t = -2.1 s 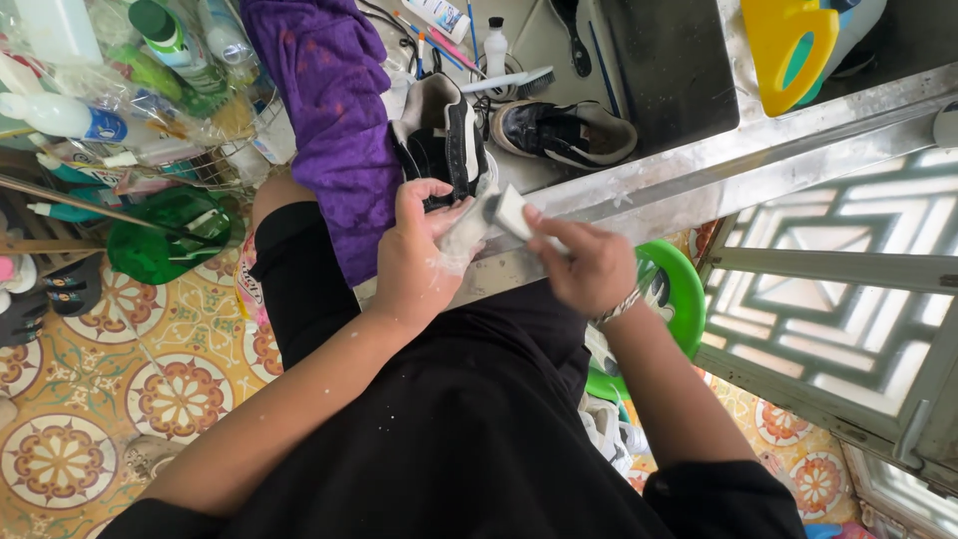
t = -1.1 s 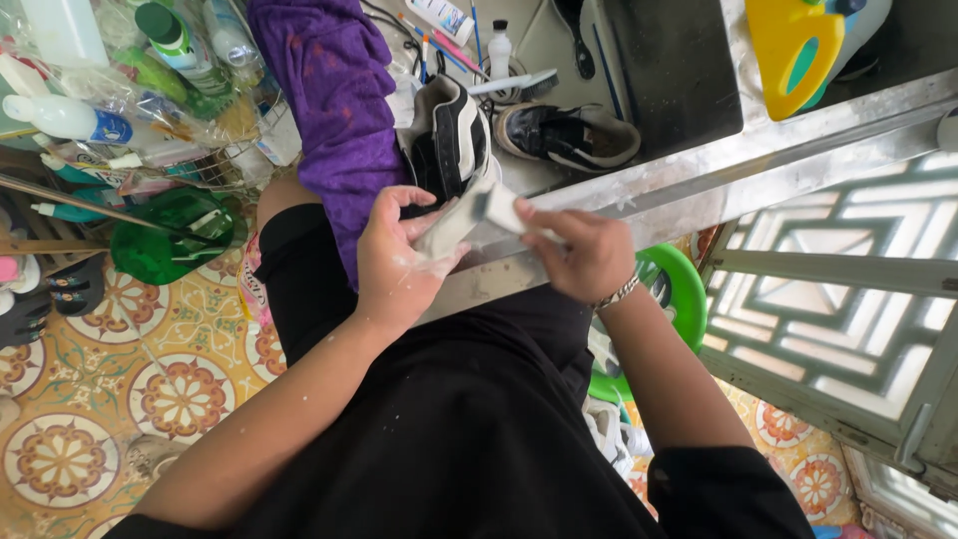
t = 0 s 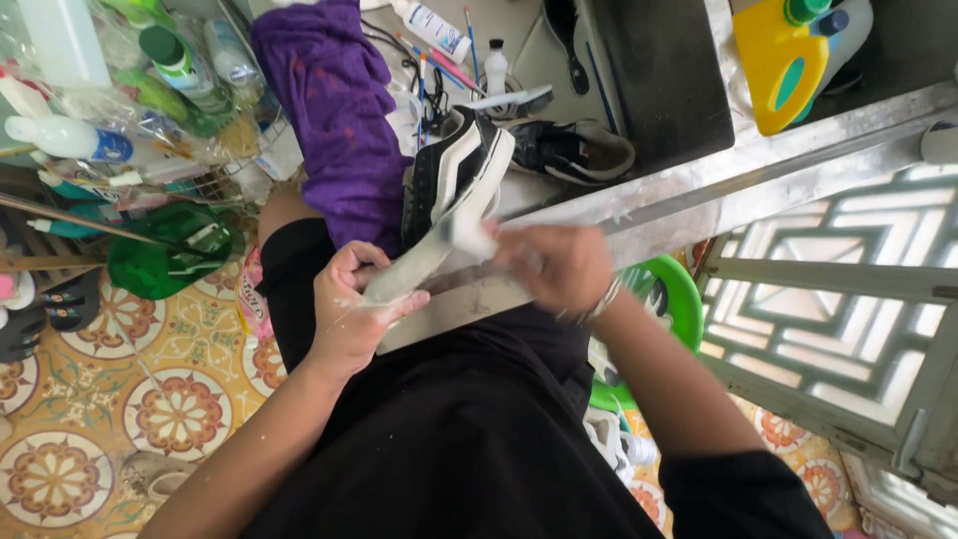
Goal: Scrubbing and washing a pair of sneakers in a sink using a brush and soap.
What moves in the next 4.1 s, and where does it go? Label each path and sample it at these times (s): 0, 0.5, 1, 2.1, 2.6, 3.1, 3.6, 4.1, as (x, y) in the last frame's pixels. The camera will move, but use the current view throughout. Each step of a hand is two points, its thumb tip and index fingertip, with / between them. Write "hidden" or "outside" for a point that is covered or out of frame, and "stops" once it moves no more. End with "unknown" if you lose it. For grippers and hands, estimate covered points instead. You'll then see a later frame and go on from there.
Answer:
black and white sneaker: (446, 198) (425, 212) (376, 172) (464, 196) (471, 188) (469, 183) (466, 176) (465, 169)
white scrub brush with blue bristles: (479, 240) (481, 205) (483, 180) (521, 271) (565, 230) (559, 235) (553, 253) (546, 263)
left hand: (427, 295)/(393, 265) (394, 310)/(312, 271) (423, 292)/(426, 252) (500, 258)/(504, 226) (518, 248)/(523, 219) (524, 253)/(524, 226) (519, 268)/(511, 256) (519, 275)/(518, 251)
right hand: (509, 243)/(503, 221) (500, 183)/(500, 179) (499, 187)/(500, 178) (534, 290)/(539, 261) (558, 264)/(564, 236) (559, 268)/(559, 242) (563, 283)/(559, 267) (566, 290)/(556, 263)

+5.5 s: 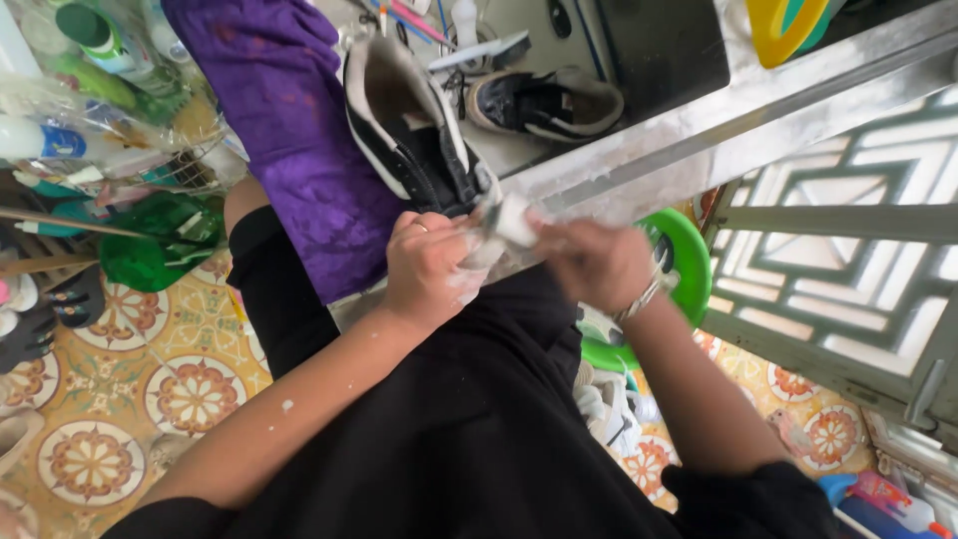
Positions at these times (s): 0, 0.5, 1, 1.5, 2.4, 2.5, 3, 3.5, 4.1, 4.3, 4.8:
black and white sneaker: (424, 150) (442, 183) (430, 132) (414, 183) (445, 203) (440, 172) (440, 183) (426, 164) (446, 183) (458, 200) (465, 188)
white scrub brush with blue bristles: (518, 223) (537, 202) (528, 132) (492, 61) (442, 152) (496, 77) (424, 121) (478, 81) (511, 98) (459, 144) (502, 118)
left hand: (491, 254)/(493, 243) (500, 243)/(483, 227) (470, 132)/(429, 65) (463, 234)/(381, 143) (433, 134)/(397, 69) (430, 126)/(397, 70) (403, 123)/(391, 59) (426, 126)/(384, 78) (452, 148)/(380, 42) (462, 143)/(391, 41) (460, 144)/(389, 47)
right hand: (542, 256)/(529, 230) (542, 238)/(535, 207) (501, 185)/(543, 99) (491, 106)/(471, 59) (487, 170)/(475, 122) (507, 132)/(499, 81) (477, 142)/(455, 91) (509, 125)/(485, 67) (533, 143)/(509, 84) (517, 181)/(493, 128) (532, 159)/(519, 104)

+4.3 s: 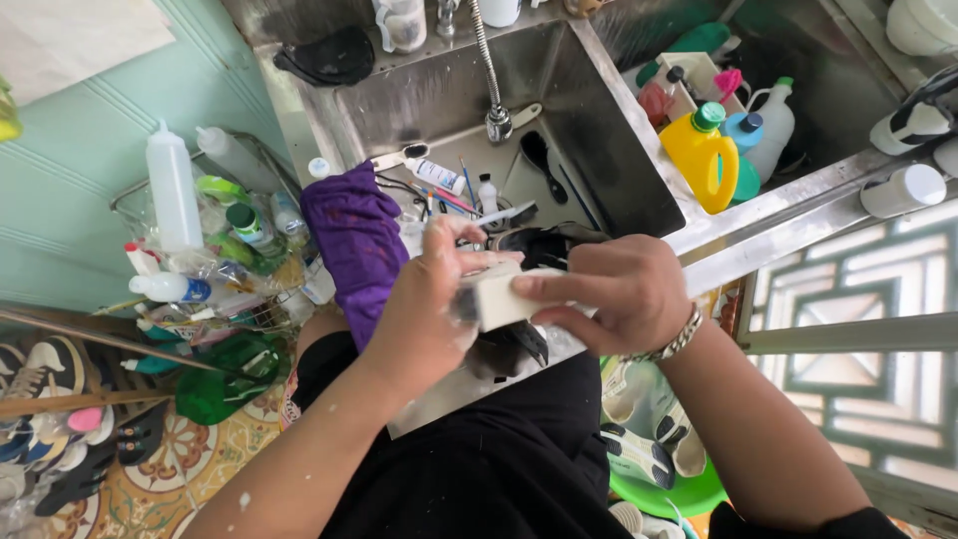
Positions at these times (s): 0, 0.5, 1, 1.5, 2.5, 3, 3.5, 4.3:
black and white sneaker: (503, 332) (508, 325) (506, 330) (492, 312) (496, 264) (491, 270) (470, 214) (496, 249)
white scrub brush with blue bristles: (506, 298) (533, 284) (530, 296) (586, 269) (506, 284) (615, 143) (600, 209) (579, 299)
left hand: (506, 297)/(473, 242) (505, 298)/(471, 245) (509, 299)/(481, 250) (502, 293)/(457, 238) (459, 270)/(498, 273) (450, 264)/(488, 258) (427, 235)/(463, 228) (465, 250)/(492, 252)
right hand: (542, 322)/(528, 290) (552, 309)/(543, 277) (554, 320)/(547, 291) (574, 300)/(583, 259) (499, 324)/(531, 265) (566, 177)/(592, 180) (525, 322)/(523, 312) (585, 333)/(574, 302)

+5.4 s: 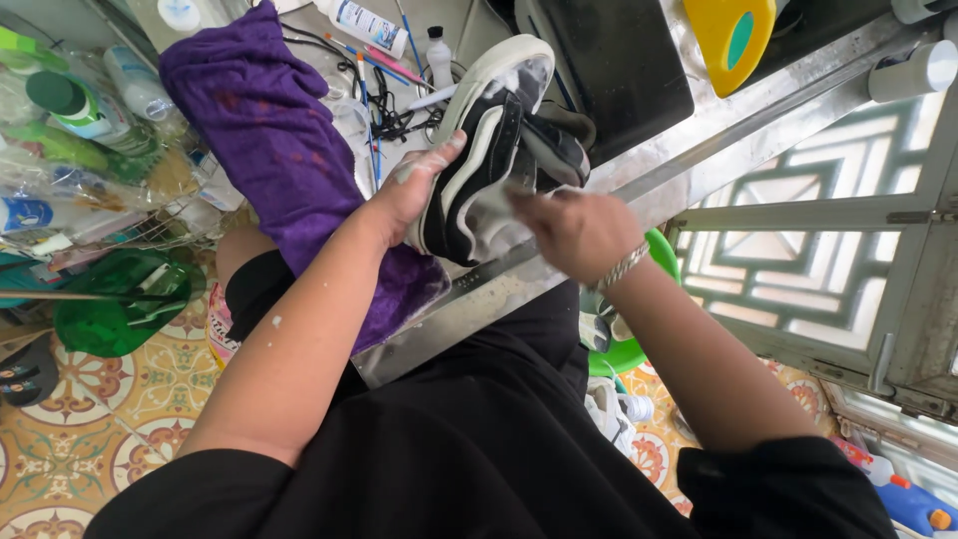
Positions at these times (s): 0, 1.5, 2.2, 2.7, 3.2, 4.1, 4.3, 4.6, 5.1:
black and white sneaker: (486, 157) (490, 151) (490, 148) (492, 147) (495, 152) (431, 84) (431, 78) (438, 85) (474, 123)
white scrub brush with blue bristles: (506, 207) (501, 217) (491, 230) (510, 217) (528, 180) (614, 189) (555, 182) (522, 138) hidden
left hand: (459, 133)/(485, 155) (460, 129)/(484, 154) (460, 135)/(480, 162) (460, 132)/(481, 158) (462, 138)/(478, 165) (377, 110)/(423, 96) (371, 112)/(417, 96) (380, 123)/(422, 106) (407, 115)/(455, 121)
right hand: (521, 220)/(513, 211) (526, 228)/(509, 211) (532, 232)/(514, 222) (542, 237)/(528, 223) (530, 207)/(519, 198) (612, 224)/(623, 193) (559, 222)/(573, 172) (536, 187)/(531, 131) (536, 90)/(483, 85)

